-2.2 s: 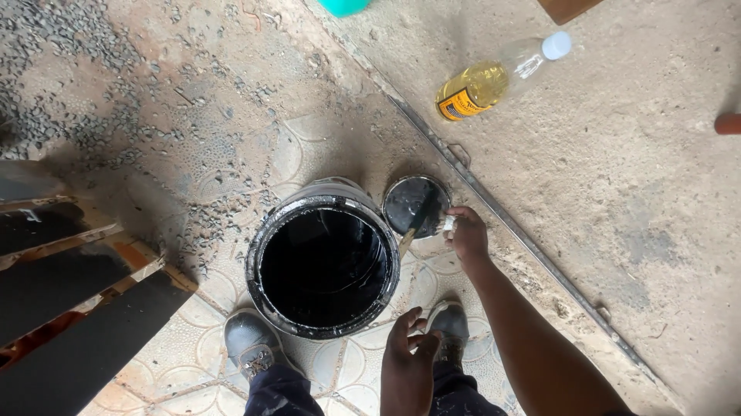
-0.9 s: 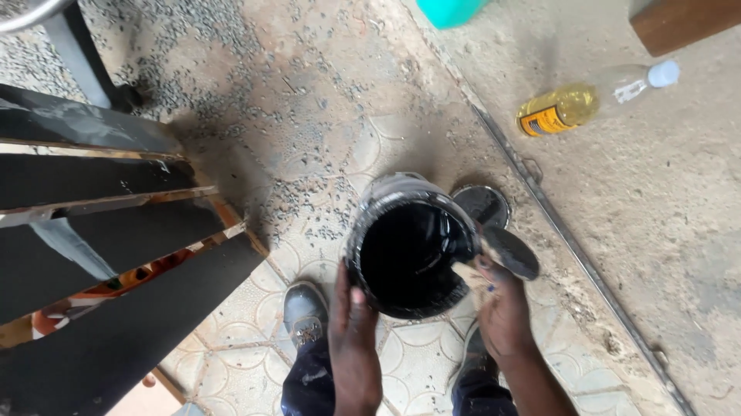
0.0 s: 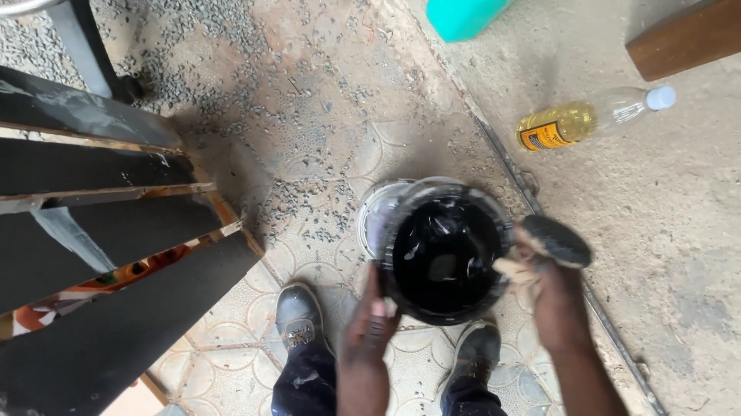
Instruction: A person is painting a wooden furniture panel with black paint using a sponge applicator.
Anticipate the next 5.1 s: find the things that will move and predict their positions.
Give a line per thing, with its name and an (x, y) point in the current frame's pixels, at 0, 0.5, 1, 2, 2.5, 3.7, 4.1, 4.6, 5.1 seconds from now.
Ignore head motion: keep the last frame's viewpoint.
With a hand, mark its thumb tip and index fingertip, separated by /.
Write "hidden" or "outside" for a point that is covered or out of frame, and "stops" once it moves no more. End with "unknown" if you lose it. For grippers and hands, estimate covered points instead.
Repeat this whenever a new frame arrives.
black sponge applicator: (549, 245) (531, 235) (535, 227) (529, 225) (472, 261) (467, 284) (478, 312) (439, 266) (424, 234)
open purple can of black paint: (445, 251) (428, 256) (422, 249) (416, 254) (413, 258) (427, 256) (434, 259) (427, 257) (431, 264)
left hand: (379, 305)/(376, 267) (366, 303)/(368, 276) (369, 313)/(369, 277) (349, 289)/(347, 270) (349, 300)/(346, 282) (375, 304)/(377, 293) (378, 308)/(380, 294) (371, 301)/(372, 286) (377, 303)/(375, 287)
right hand: (528, 255)/(515, 231) (514, 249)/(501, 225) (517, 237)/(503, 220) (502, 251)/(544, 209) (494, 295)/(469, 251) (483, 310)/(470, 264) (492, 341)/(468, 294) (432, 279)/(445, 249) (422, 242)/(429, 220)

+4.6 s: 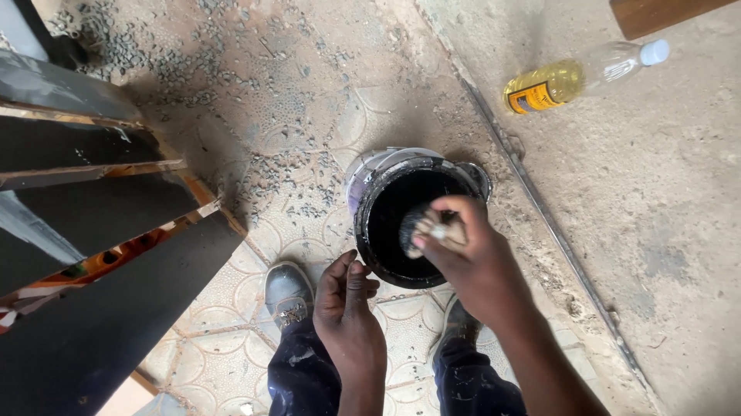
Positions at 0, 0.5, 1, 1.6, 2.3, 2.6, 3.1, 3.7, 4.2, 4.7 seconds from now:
black sponge applicator: (426, 231) (408, 205) (410, 207) (416, 243) (413, 266) (407, 258) (454, 299) (226, 95) outside outside
open purple can of black paint: (417, 220) (421, 227) (422, 232) (424, 233) (413, 235) (406, 236) outside stops
black painted wooden panel: (4, 367) (4, 367) (4, 367) (4, 367) (4, 367) (4, 367) (4, 367) outside hidden outside
left hand: (360, 269)/(359, 256) (365, 273)/(362, 258) (357, 276)/(363, 263) (377, 278)/(375, 258) (378, 279)/(375, 267) (378, 277)/(375, 268) (376, 276)/(385, 271) (81, 162)/outside outside outside
right hand: (420, 243)/(431, 215) (406, 213)/(412, 192) (411, 216)/(414, 194) (423, 222)/(422, 239) (413, 244)/(413, 256) (407, 242)/(405, 249) (453, 259)/(440, 266) (271, 94)/(238, 72) outside outside

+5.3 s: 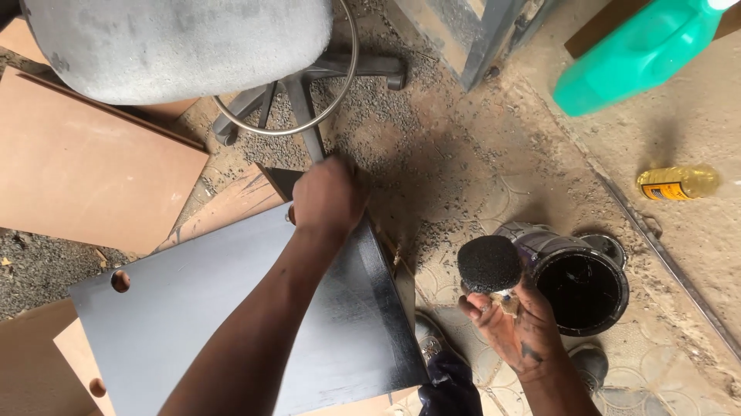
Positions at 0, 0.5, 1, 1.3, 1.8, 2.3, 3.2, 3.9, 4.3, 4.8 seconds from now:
black sponge applicator: (490, 267) (495, 263) (467, 275) (440, 302) (380, 226) (412, 305) (413, 293) (379, 241) (363, 108) (365, 161)
black painted wooden panel: (237, 324) (239, 307) (239, 307) (220, 299) (231, 301) (232, 293) (213, 293) (205, 282) (179, 282) (215, 269)
left hand: (359, 174)/(348, 186) (409, 257)/(383, 241) (390, 309)/(393, 292) (299, 228)/(255, 209) (309, 240)/(263, 215) (309, 245)/(264, 219) (310, 236)/(270, 207) (313, 216)/(281, 191) (297, 231)/(267, 203) (313, 230)/(276, 203)
right hand: (513, 278)/(497, 258) (516, 266)/(501, 250) (485, 287)/(470, 259) (450, 308)/(439, 289) (376, 221)/(378, 220) (420, 311)/(417, 299) (410, 286)/(414, 283) (376, 255)/(366, 226) (365, 96)/(370, 91) (373, 136)/(360, 160)

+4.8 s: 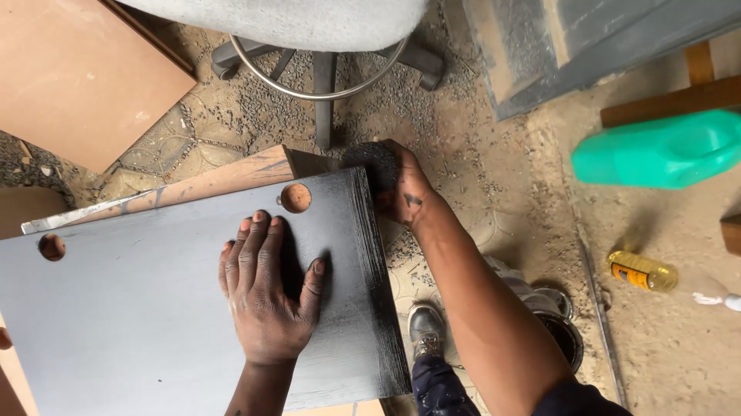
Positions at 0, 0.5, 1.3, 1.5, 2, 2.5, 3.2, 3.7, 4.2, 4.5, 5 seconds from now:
black sponge applicator: (370, 168) (385, 260) (418, 330) (394, 232) (367, 170) (393, 245) (466, 327) (515, 356) (498, 203) (456, 252) outside
black painted wooden panel: (203, 310) (215, 320) (219, 319) (222, 323) (209, 316) (226, 305) (220, 318) (228, 312) (260, 318) (257, 315) (244, 299)
left hand: (320, 260)/(275, 222) (320, 268)/(265, 232) (318, 266)/(266, 231) (321, 270)/(267, 235) (311, 267)/(262, 233) (326, 258)/(274, 223) (327, 252)/(278, 222) (351, 339)/(349, 318) (354, 337)/(352, 385) (350, 332)/(358, 375) (359, 354)/(374, 390)
right hand: (383, 142)/(363, 165) (370, 230)/(366, 239) (426, 338)/(420, 321) (385, 242)/(383, 217) (376, 141)/(367, 159) (383, 214)/(377, 229) (468, 296)/(455, 304) (537, 334)/(521, 327) (488, 211)/(502, 183) (452, 264)/(465, 243) (544, 408)/(532, 400)

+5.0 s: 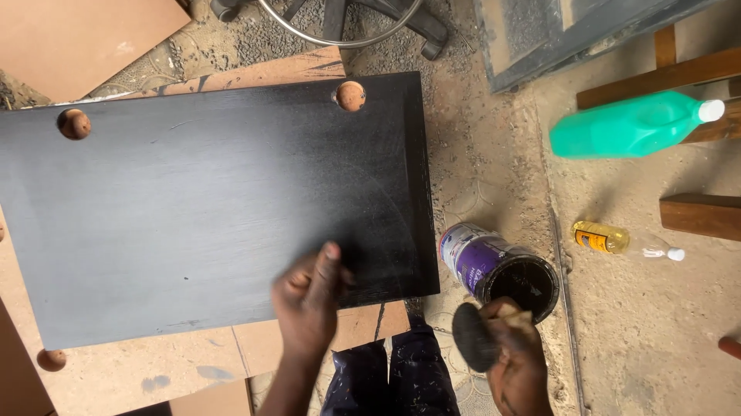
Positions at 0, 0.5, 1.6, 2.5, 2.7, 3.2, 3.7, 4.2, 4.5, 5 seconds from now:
black sponge applicator: (480, 335) (444, 368) (468, 346) (478, 186) (497, 198) (449, 213) (379, 79) (391, 265) (372, 105) (373, 222)
black painted wooden panel: (220, 208) (220, 208) (231, 190) (287, 237) (284, 233) (271, 215) (256, 211) (246, 210) (244, 212) (250, 216)
left hand: (335, 253)/(344, 292) (333, 324)/(340, 316) (190, 293)/(208, 275) (382, 305)/(400, 280) (386, 288)/(406, 260) (343, 151)/(337, 209) (321, 181)/(285, 220) (310, 183)/(274, 215) (310, 188)/(274, 220) (291, 159)/(264, 217)
right hand: (494, 326)/(484, 322) (437, 325)/(396, 299) (471, 317)/(430, 277) (481, 147)/(426, 130) (511, 190)/(494, 201) (474, 221)/(456, 195) (379, 83)/(378, 57) (395, 259)/(392, 243) (369, 107)/(371, 92) (356, 228)/(362, 216)

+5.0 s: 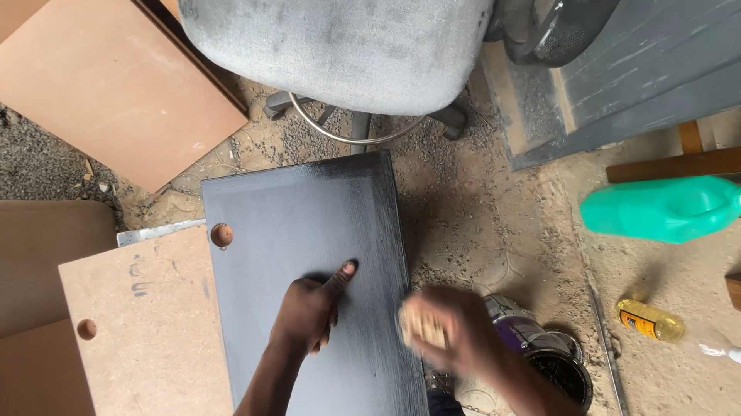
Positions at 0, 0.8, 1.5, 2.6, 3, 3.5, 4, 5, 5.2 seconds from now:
black sponge applicator: (421, 324) (441, 338) (406, 232) (442, 369) (444, 383) outside (440, 295) (448, 415) (431, 396)
black painted wooden panel: (315, 300) (315, 295) (322, 309) (327, 307) (327, 311) (328, 312) (328, 303) (326, 290) (325, 287)
left hand: (352, 264)/(330, 316) (352, 266)/(333, 315) (349, 270)/(335, 316) (371, 273)/(346, 308) (371, 269)/(355, 299) (373, 266)/(350, 302) (377, 271)/(358, 310) (373, 271)/(353, 289) (373, 269)/(352, 290)
right hand: (406, 327)/(412, 320) (443, 312)/(437, 314) (397, 206)/(386, 217) (438, 366)/(437, 353) (448, 383)/(448, 371) outside/(450, 413) (441, 288)/(438, 284) (455, 399)/outside (427, 375)/(435, 391)

